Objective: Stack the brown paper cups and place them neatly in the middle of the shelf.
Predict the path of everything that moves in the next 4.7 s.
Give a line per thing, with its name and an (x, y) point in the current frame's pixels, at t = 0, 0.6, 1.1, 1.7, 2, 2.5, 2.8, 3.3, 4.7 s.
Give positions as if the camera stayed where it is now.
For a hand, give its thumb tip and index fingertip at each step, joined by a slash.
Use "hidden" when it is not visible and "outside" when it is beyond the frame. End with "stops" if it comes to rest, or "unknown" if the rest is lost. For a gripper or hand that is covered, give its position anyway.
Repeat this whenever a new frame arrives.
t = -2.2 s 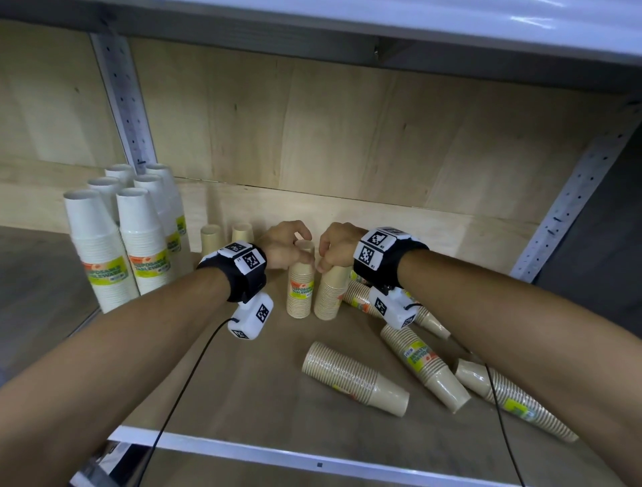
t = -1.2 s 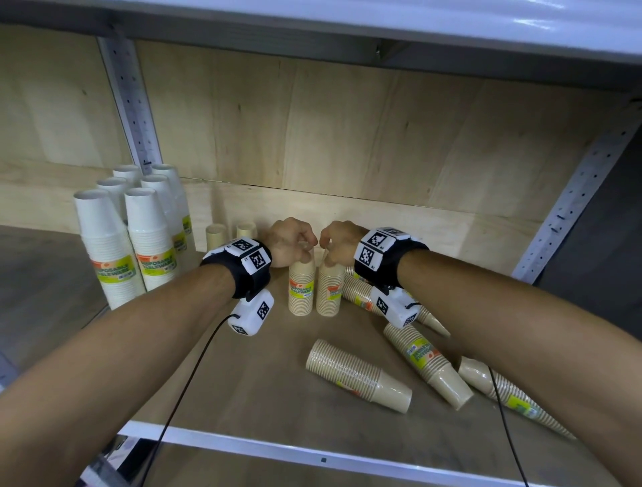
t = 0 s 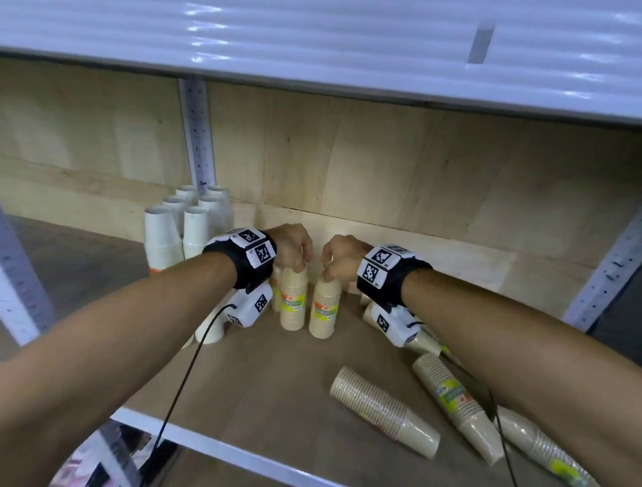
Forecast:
stack of brown paper cups: (293, 296) (252, 297) (258, 291) stops
stack of brown paper cups: (325, 303) (277, 299) (286, 293) stops
stack of brown paper cups: (384, 412) (384, 412) (384, 412) (384, 412) (384, 412) (389, 426) (386, 424) (371, 361) (371, 333)
stack of brown paper cups: (457, 407) (457, 407) (457, 407) (457, 407) (457, 407) (453, 404) (447, 403) (429, 365) (401, 342)
left hand: (298, 269)/(309, 265) (255, 270)/(267, 267) (284, 261)/(284, 252) (397, 336)/(405, 317) (419, 408)/(432, 382) (402, 445)/(421, 419) (397, 442)/(418, 418) (395, 363)/(409, 336) (389, 305)/(395, 292)
right hand: (322, 278)/(327, 267) (274, 279)/(282, 268) (298, 280)/(301, 266) (428, 347)/(434, 333) (461, 398)/(475, 381) (452, 425)/(464, 393) (441, 428)/(457, 394) (434, 355)/(444, 338) (398, 307)/(408, 295)

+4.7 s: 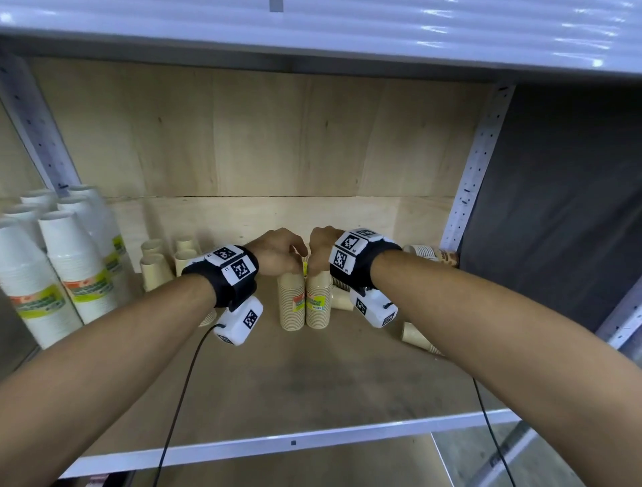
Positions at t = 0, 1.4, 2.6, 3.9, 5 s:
stack of brown paper cups: (292, 296) (240, 302) (163, 286) stops
stack of brown paper cups: (319, 295) (271, 297) (195, 286) stops
stack of brown paper cups: (421, 339) (421, 339) (421, 339) (445, 335) (420, 311)
stack of brown paper cups: (342, 300) (342, 300) (342, 300) (334, 292) (322, 286)
left hand: (302, 266)/(306, 254) (246, 267)/(256, 261) (161, 260)/(175, 250) (342, 307)/(352, 288) (334, 283)/(348, 260)
right hand: (310, 266)/(315, 253) (261, 271)/(267, 262) (196, 282)/(193, 258) (424, 349)/(424, 319) (376, 305)/(386, 284)

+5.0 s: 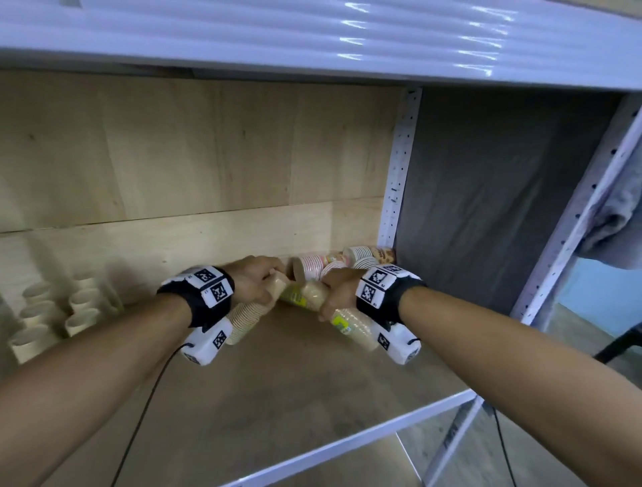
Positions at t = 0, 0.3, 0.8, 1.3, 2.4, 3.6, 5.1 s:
stack of brown paper cups: (351, 325) (283, 300) (243, 307) (245, 310) (246, 311) (103, 389) (81, 350)
stack of brown paper cups: (255, 308) (237, 308) (207, 316) (208, 320) (213, 319) (29, 427) (26, 376)
left hand: (271, 301)/(284, 274) (245, 293)/(252, 264) (216, 302)/(220, 275) (225, 283)/(218, 272) (220, 282)/(229, 271) (25, 380)/(38, 365) (226, 266)/(227, 250)
right hand: (316, 318)/(326, 293) (265, 302)/(270, 285) (231, 305)/(242, 281) (229, 284)/(243, 269) (238, 282)/(245, 279) (87, 357)/(96, 347) (265, 270)/(276, 265)

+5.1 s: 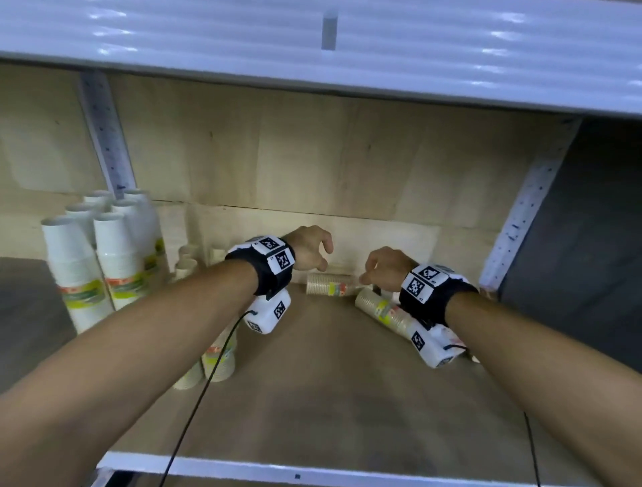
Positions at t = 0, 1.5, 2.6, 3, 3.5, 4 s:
stack of brown paper cups: (333, 287) (348, 285) (339, 294) (343, 295) (344, 300) (335, 308)
stack of brown paper cups: (387, 313) (382, 308) (369, 305) (371, 308) (373, 307) (368, 310)
left hand: (327, 266)/(331, 252) (339, 300)/(346, 275) (342, 309)/(339, 279) (358, 271)/(349, 257) (355, 266)/(357, 258) (339, 280)/(349, 273)
right hand: (362, 279)/(372, 276) (385, 336)/(391, 305) (361, 276)/(363, 264) (360, 279)/(371, 277) (367, 280)/(373, 276) (362, 282)/(367, 277)

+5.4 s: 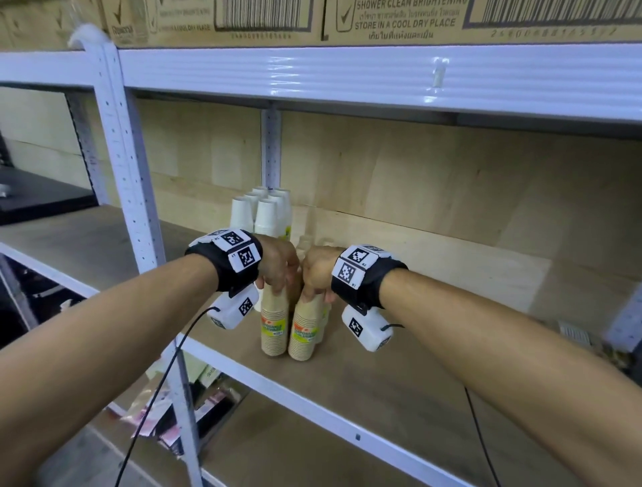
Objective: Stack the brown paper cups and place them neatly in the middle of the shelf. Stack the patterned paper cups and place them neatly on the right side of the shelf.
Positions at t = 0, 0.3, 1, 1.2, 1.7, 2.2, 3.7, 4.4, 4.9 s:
pink patterned cup stack: (538, 371) (538, 371) (538, 371) (538, 371) (539, 386) (535, 382) (523, 359) (509, 358) (425, 321)
orange-brown patterned cup stack: (591, 394) (591, 394) (591, 394) (589, 394) (584, 393) (584, 385) (575, 381) (567, 383) (486, 342)
right hand: (303, 293)/(304, 280) (302, 285)/(311, 283) (440, 265)/(451, 258) (504, 289)/(519, 285) (583, 372)/(610, 357) (566, 386)/(606, 351) (581, 341)/(587, 343) (570, 340)/(583, 342) (493, 309)/(504, 313)

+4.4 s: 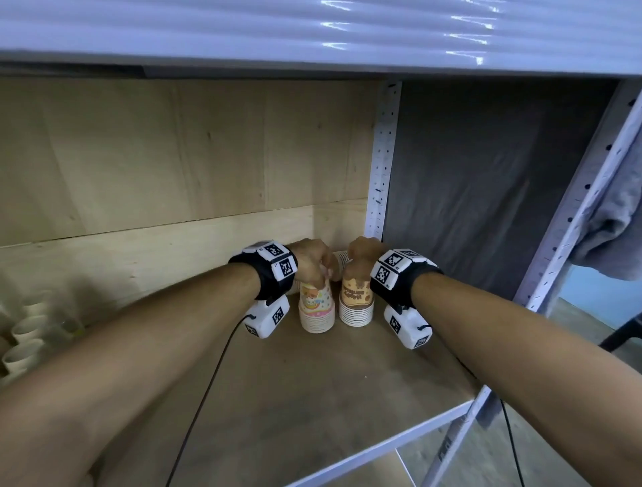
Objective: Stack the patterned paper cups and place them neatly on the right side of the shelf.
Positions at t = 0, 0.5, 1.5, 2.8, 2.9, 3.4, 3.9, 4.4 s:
pink patterned cup stack: (316, 304) (226, 322) (146, 341) (140, 312) stops
orange-brown patterned cup stack: (356, 298) (288, 308) (192, 322) (189, 289) stops
pink patterned cup stack: (285, 279) (285, 279) (285, 279) (315, 265) (320, 259) (317, 266) (311, 266) (300, 264)
left hand: (322, 285)/(331, 268) (234, 294)/(239, 280) (156, 313)/(156, 294) (324, 265)/(323, 249) (325, 270)/(323, 253) (313, 284)/(311, 262) (310, 286)/(309, 264) (308, 276)/(297, 249)
right hand: (346, 273)/(353, 270) (283, 283)/(293, 281) (181, 303)/(176, 281) (358, 270)/(364, 248) (353, 277)/(361, 241) (358, 276)/(356, 249) (353, 275)/(357, 250) (346, 260)/(347, 239)

